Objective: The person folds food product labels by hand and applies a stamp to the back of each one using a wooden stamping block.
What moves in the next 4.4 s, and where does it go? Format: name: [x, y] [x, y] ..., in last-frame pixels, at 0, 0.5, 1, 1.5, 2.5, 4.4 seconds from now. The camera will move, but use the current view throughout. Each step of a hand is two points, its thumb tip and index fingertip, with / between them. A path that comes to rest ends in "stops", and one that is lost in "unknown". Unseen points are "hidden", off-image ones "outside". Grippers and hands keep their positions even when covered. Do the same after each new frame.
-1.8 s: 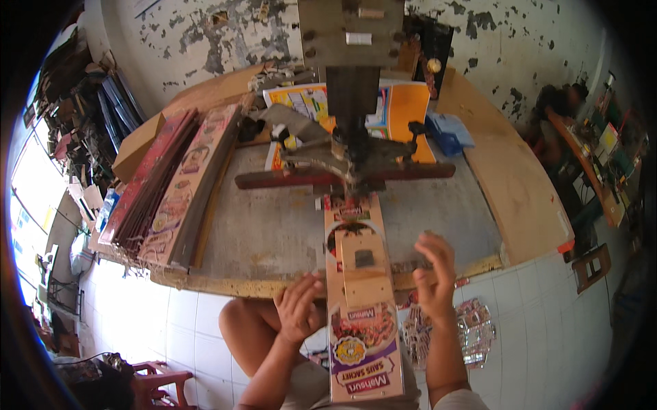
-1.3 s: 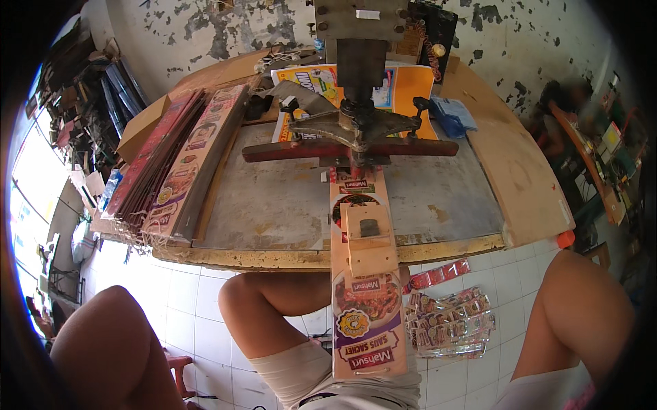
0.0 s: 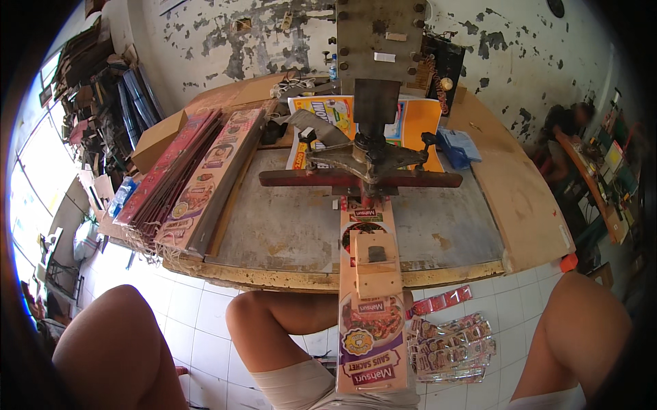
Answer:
left hand: [118, 377]/[65, 283] [109, 355]/[59, 264] [300, 284]/[289, 256] [300, 287]/[296, 266] stops

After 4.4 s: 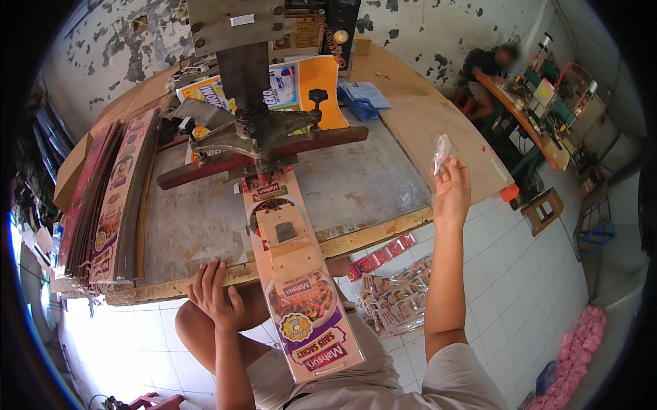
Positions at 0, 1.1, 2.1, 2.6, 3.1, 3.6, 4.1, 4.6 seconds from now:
clear plastic scrap: [442, 153] [397, 161] [390, 200] [478, 164] hidden hidden hidden hidden
left hand: [229, 284]/[219, 264] [229, 285]/[220, 264] [378, 270]/[369, 236] [382, 242]/[368, 214] [307, 208]/[319, 188] [248, 202]/[243, 178] [247, 241]/[231, 207] [270, 258]/[266, 246]
right hand: [451, 161]/[447, 158] [436, 136]/[435, 136] [390, 197]/[391, 195] [477, 172]/[474, 171] [360, 212]/[382, 166] [312, 196]/[316, 160] [318, 218]/[317, 186] [317, 237]/[308, 226]

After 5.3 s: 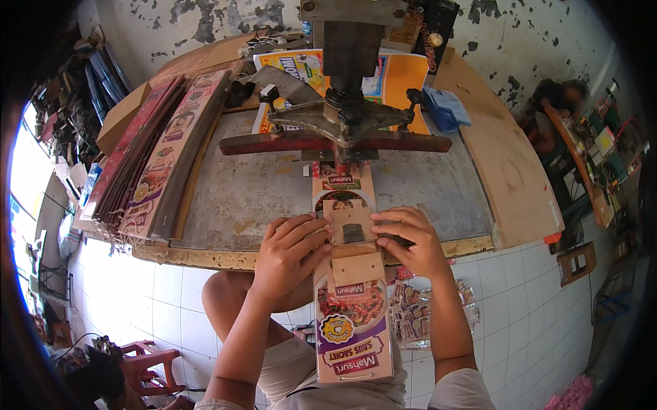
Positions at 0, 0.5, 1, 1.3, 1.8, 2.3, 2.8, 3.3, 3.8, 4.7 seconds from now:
wooden stamping block: [354, 244] [353, 244] [354, 245] [352, 245] [354, 247] [358, 240] [357, 236] [357, 234] [375, 231] [346, 193]
left hand: [326, 249]/[327, 234] [325, 248]/[326, 234] [325, 249]/[326, 234] [312, 248]/[310, 223] [313, 260]/[305, 237] [297, 246]/[304, 228] [296, 242]/[306, 222] [304, 249]/[309, 228] [322, 262]/[314, 231] [324, 263]/[320, 234]
right hand: [379, 243]/[375, 231] [378, 243]/[374, 231] [378, 244]/[374, 229] [382, 260]/[381, 237] [363, 282]/[358, 262] [369, 274]/[366, 255] [370, 267]/[367, 249] [368, 267]/[366, 250] [379, 272]/[381, 253] [353, 222]/[348, 207]

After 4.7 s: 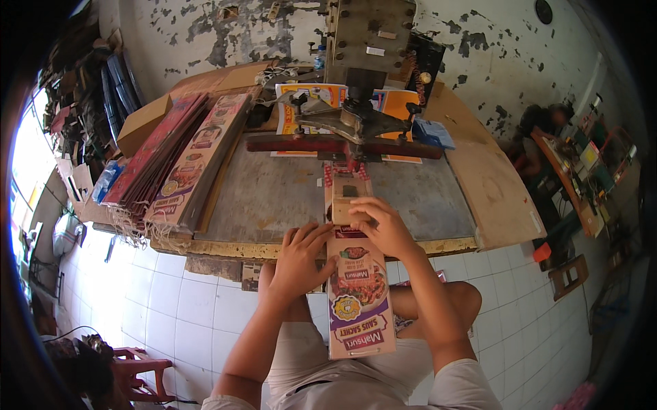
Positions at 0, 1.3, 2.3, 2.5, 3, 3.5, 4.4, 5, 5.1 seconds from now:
left hand: [333, 259]/[330, 234] [334, 265]/[330, 237] [313, 208]/[317, 193] [316, 207]/[323, 188] [315, 209]/[327, 186] [318, 209]/[327, 186] [321, 210]/[327, 181] [319, 210]/[329, 194] [319, 210]/[328, 196]
right hand: [357, 225]/[354, 211] [354, 213]/[353, 199] [369, 208]/[366, 193] [371, 209]/[368, 193] [373, 209]/[370, 192] [373, 207]/[371, 191] [373, 208]/[371, 191] [365, 203]/[367, 192] [360, 206]/[364, 192]

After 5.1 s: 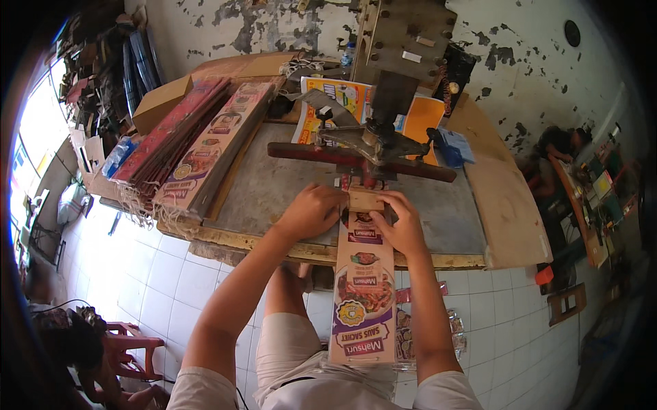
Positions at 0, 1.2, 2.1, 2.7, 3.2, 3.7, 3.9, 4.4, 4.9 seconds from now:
wooden stamping block: [365, 198] [465, 232] stops
left hand: [334, 210]/[345, 197] [295, 267]/[292, 247] [291, 267]/[285, 247] [294, 267]/[284, 249] [234, 392]/[299, 364] outside outside outside outside
right hand: [376, 211]/[381, 198] [417, 270]/[423, 254] [403, 278]/[409, 260] [403, 277]/[410, 260] [405, 274]/[412, 257] [408, 272]/[416, 255] stops

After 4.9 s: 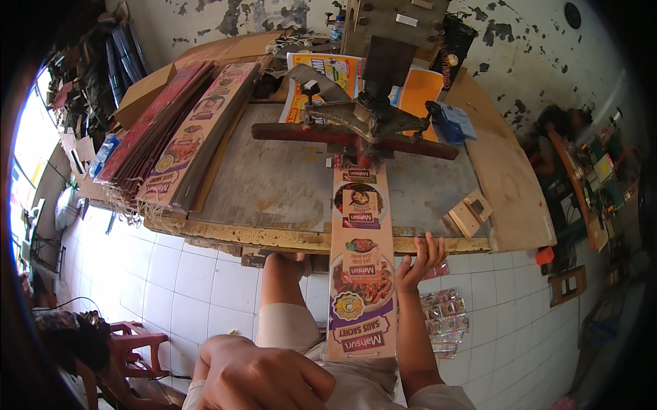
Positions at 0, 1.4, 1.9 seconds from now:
left hand: outside [290, 260]/[273, 247] [295, 255]/[282, 241]

